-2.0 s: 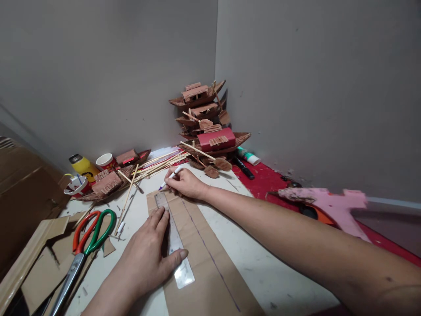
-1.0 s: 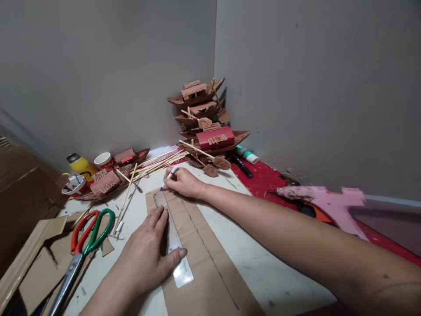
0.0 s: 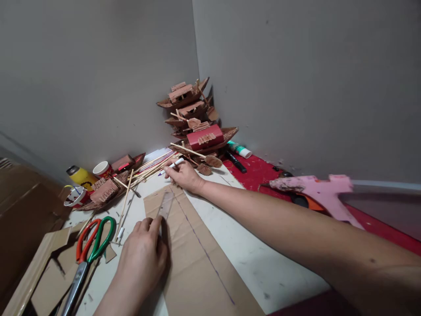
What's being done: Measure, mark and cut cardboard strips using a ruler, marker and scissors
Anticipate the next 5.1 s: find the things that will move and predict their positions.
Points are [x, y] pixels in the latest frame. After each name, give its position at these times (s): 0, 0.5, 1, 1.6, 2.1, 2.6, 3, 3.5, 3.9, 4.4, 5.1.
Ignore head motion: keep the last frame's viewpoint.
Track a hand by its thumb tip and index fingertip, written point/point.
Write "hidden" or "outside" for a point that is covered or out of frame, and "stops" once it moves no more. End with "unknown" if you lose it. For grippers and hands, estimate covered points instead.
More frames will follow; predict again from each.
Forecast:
clear plastic ruler: [162, 215] [166, 208] [163, 211] [162, 215] [168, 236] [170, 217] [168, 213] stops
white marker with purple tip: [172, 166] [173, 164] [169, 174] [169, 180] [185, 194] [191, 181] [193, 194] [198, 194] [199, 197] stops
left hand: [157, 240]/[163, 220] [152, 212]/[159, 210] [159, 229]/[150, 211] [169, 237]/[154, 215] [187, 266]/[169, 235] [187, 242]/[168, 215] [186, 233]/[167, 210] [181, 233]/[167, 208] [181, 234]/[168, 212] stops
right hand: [164, 168]/[164, 170] [165, 167]/[166, 169] [162, 177]/[158, 177] [159, 185]/[158, 184] [176, 199]/[172, 198] [182, 183]/[177, 183] [188, 201]/[180, 190] [195, 208]/[186, 194] [196, 203]/[188, 192] [198, 201]/[189, 194] [198, 202]/[189, 195]

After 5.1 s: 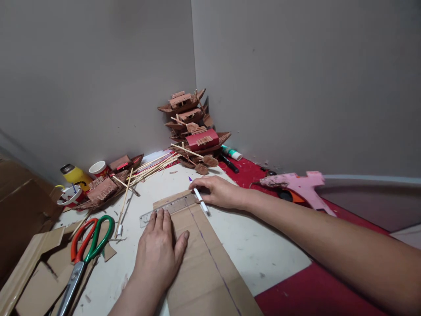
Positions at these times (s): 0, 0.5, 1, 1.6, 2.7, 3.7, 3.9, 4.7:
clear plastic ruler: [169, 209] [168, 209] [167, 210] [166, 211] [169, 208] [171, 206] [168, 207] [169, 259]
white marker with purple tip: [199, 196] [188, 172] [161, 188] [158, 192] [181, 179] [215, 177] [213, 178] [204, 185]
left hand: [182, 231]/[167, 211] [184, 232]/[168, 212] [184, 230]/[169, 211] [183, 230]/[169, 212] [183, 230]/[169, 211] [159, 224]/[155, 211] [161, 226]/[155, 218] [181, 287]/[164, 292]
right hand: [198, 199]/[189, 192] [180, 181]/[177, 183] [159, 196]/[159, 199] [157, 198]/[157, 203] [182, 185]/[184, 191] [204, 176]/[202, 180] [205, 176]/[202, 180] [200, 185]/[193, 183]

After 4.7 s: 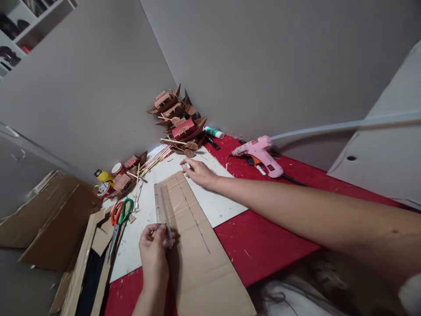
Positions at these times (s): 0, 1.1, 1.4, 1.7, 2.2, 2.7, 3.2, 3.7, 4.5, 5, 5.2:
clear plastic ruler: [161, 212] [177, 208] [177, 209] stops
white marker with purple tip: [186, 166] [186, 170] [187, 171] [188, 170] [189, 169] [187, 170] [199, 211] [225, 270] [242, 260] [223, 251] [214, 249]
left hand: [166, 222]/[161, 228] [182, 232]/[179, 210] [188, 237]/[178, 209] [187, 239]/[178, 210] stops
right hand: [183, 167]/[179, 166] [183, 170]/[180, 169] [184, 172]/[180, 170] [184, 172]/[181, 172] [183, 171]/[181, 172] [178, 171]/[179, 176] [186, 218]/[193, 218] [208, 265]/[195, 258] [221, 248]/[207, 238] [212, 251]/[194, 243] [202, 248]/[191, 247]

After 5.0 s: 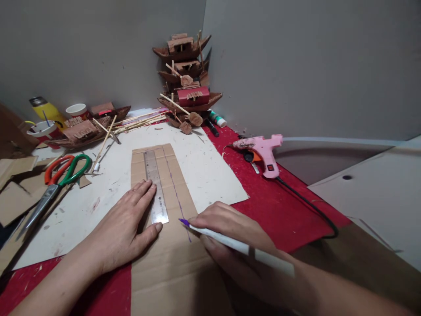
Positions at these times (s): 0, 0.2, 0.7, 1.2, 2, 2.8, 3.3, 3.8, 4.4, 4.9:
clear plastic ruler: [155, 184] [155, 185] [154, 185] [154, 188] [154, 193] [158, 214] [162, 230] [169, 261] [171, 272] [170, 273]
white marker with purple tip: [234, 246] [214, 240] [205, 238] [203, 238] [221, 227] [238, 224] [243, 224] [251, 229] [252, 225] [249, 220]
right hand: [208, 242]/[189, 229] [192, 236]/[179, 234] [183, 233]/[174, 232] [184, 233]/[175, 233] [199, 222]/[187, 222] [211, 215]/[203, 214] [214, 214]/[208, 213] [220, 218]/[215, 219] [221, 213]/[215, 212] [219, 211]/[208, 208]

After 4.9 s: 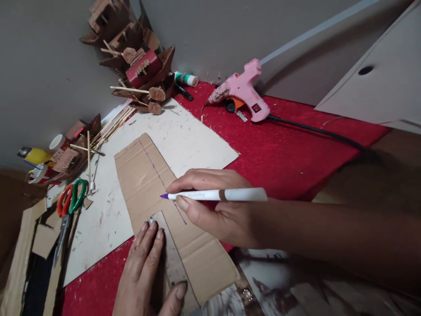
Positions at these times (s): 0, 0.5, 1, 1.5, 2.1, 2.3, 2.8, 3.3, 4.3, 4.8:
clear plastic ruler: [173, 262] [173, 264] [172, 266] [173, 267] [173, 264] [173, 264] [173, 264] [179, 280] [170, 245] [169, 244]
white marker with purple tip: [214, 195] [207, 194] [199, 218] [196, 222] [194, 225] [194, 229] [195, 228] [253, 307] [232, 229] [229, 226]
left hand: [175, 276]/[163, 235] [175, 277]/[162, 235] [179, 280]/[163, 236] [179, 282]/[162, 239] [179, 280]/[163, 237] [177, 278]/[162, 236] [177, 277]/[163, 237] [163, 274]/[139, 242] [171, 294]/[148, 263] [168, 287]/[149, 264]
right hand: [181, 198]/[168, 199] [179, 213]/[177, 217] [178, 231]/[178, 239] [178, 232]/[178, 241] [175, 233]/[176, 241] [175, 233]/[178, 242] [177, 232]/[178, 241] outside/[193, 284] [231, 221]/[201, 221] [223, 217]/[203, 225]

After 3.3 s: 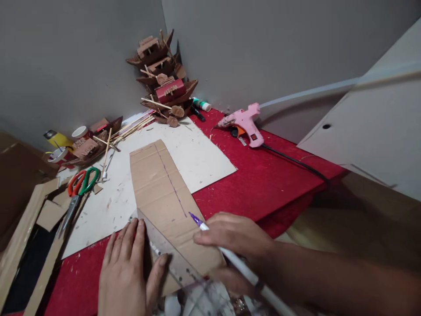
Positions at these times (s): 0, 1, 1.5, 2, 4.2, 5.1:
clear plastic ruler: [175, 261] [172, 230] stops
white marker with purple tip: [237, 262] [226, 222] [225, 217] stops
left hand: [161, 255]/[145, 223] [164, 275]/[152, 241] [162, 268]/[153, 240] [164, 265]/[153, 238] unknown
right hand: [208, 273]/[196, 244] [226, 217]/[202, 214] [221, 210]/[204, 214] [222, 208]/[202, 205] [223, 206]/[204, 204] [219, 210]/[204, 208]

